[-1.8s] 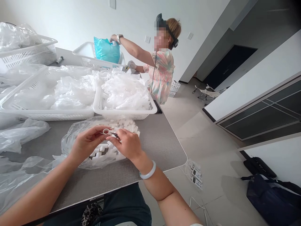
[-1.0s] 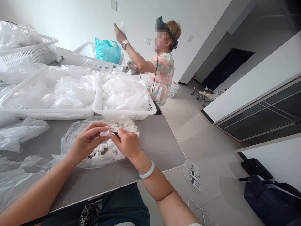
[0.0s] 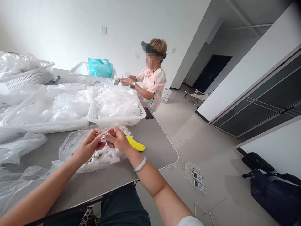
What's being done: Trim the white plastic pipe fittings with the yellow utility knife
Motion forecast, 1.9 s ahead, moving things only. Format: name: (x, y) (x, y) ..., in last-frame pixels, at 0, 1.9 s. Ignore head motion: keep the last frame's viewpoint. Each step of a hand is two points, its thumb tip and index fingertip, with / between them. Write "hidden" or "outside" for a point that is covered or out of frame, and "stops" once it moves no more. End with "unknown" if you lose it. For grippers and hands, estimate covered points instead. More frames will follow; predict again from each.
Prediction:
right hand: (103, 133)/(105, 135) (100, 140)/(96, 137)

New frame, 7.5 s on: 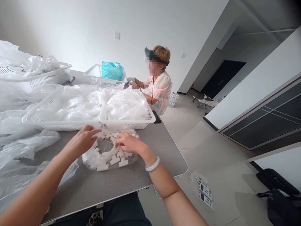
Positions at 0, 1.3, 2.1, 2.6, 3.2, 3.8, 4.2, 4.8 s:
white plastic pipe fitting: hidden hidden (110, 139) (108, 137) (107, 140) (97, 141) (99, 142) (116, 133)
left hand: (96, 135)/(101, 131) (113, 142)/(108, 149) (110, 141)/(114, 137) (109, 140)/(111, 138) (104, 140)/(111, 137) (102, 140)/(106, 133) (105, 142)/(109, 138) (92, 131)/(94, 139)
right hand: (120, 144)/(116, 149) (114, 140)/(117, 137) (110, 138)/(113, 138) (116, 144)/(110, 150) (105, 150)/(98, 157) (110, 148)/(103, 149) (108, 152)/(103, 157) (117, 142)/(112, 142)

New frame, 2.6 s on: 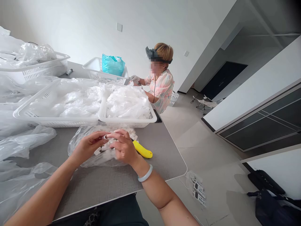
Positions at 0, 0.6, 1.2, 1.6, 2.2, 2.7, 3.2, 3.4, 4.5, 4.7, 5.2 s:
white plastic pipe fitting: (107, 136) (106, 139) (95, 140) (97, 141) (115, 133) (106, 136) (103, 136) (103, 136) (103, 136) (104, 137) (99, 134)
left hand: (109, 140)/(110, 137) (103, 139)/(110, 135) (100, 139)/(105, 131) (103, 141)/(108, 137) (90, 130)/(92, 137) (102, 135)/(105, 131) (105, 136)/(107, 136) (104, 136)/(105, 136) unknown
right hand: (115, 143)/(108, 149) (103, 149)/(96, 157) (109, 148)/(102, 148) (107, 152)/(101, 156) (116, 142)/(111, 142) (107, 149)/(99, 152) (106, 151)/(96, 158) (105, 151)/(94, 160) (103, 152)/(93, 157) (102, 154)/(93, 157) (107, 149)/(100, 150)

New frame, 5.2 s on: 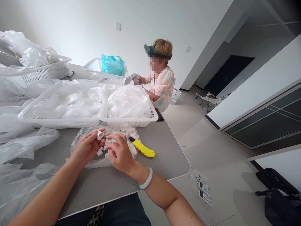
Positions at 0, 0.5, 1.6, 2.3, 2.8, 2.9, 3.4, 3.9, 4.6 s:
white plastic pipe fitting: (100, 134) (104, 135) (102, 138) (105, 137) stops
left hand: (101, 130)/(104, 130) (110, 137)/(111, 134) (106, 138)/(108, 136) (103, 131)/(110, 132) (104, 134)/(110, 133) (105, 136)/(109, 134) (108, 135)/(111, 134) (108, 137)/(110, 136) (107, 133)/(106, 135)
right hand: (109, 148)/(102, 150) (104, 156)/(97, 155) (109, 152)/(104, 154) (108, 154)/(102, 154) (107, 153)/(100, 153) (105, 154)/(98, 157) (107, 152)/(100, 155) (106, 150)/(106, 152) (105, 154)/(102, 155)

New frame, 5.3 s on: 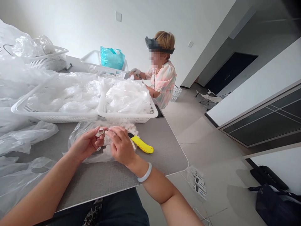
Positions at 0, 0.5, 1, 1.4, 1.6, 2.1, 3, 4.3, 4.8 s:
white plastic pipe fitting: (101, 132) (105, 132) (104, 133) (104, 133) (107, 135) (106, 135) (104, 133) (106, 131) (100, 129)
left hand: (103, 126)/(105, 130) (107, 133)/(109, 133) unknown
right hand: (111, 140)/(101, 134) (110, 141)/(103, 136) (115, 134)/(108, 134) (111, 139)/(103, 134) (109, 141)/(103, 137) (101, 148)/(96, 136) (112, 137)/(109, 134) (105, 146)/(102, 148) (110, 137)/(105, 136)

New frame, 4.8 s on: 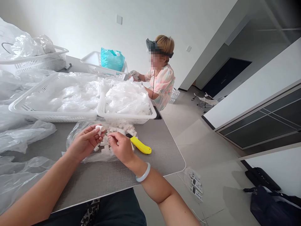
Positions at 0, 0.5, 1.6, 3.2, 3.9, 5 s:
white plastic pipe fitting: (99, 129) (105, 133) (106, 131) (101, 130) (96, 131) (99, 131)
left hand: (102, 129)/(100, 127) (105, 133)/(106, 130) (107, 132)/(109, 127) (103, 132)/(105, 125) (103, 137)/(104, 132) (106, 133)/(105, 130)
right hand: (108, 137)/(104, 137) (107, 137)/(108, 133) (107, 142)/(101, 144) (104, 144)/(95, 149) (101, 147)/(92, 151) (115, 132)/(109, 130)

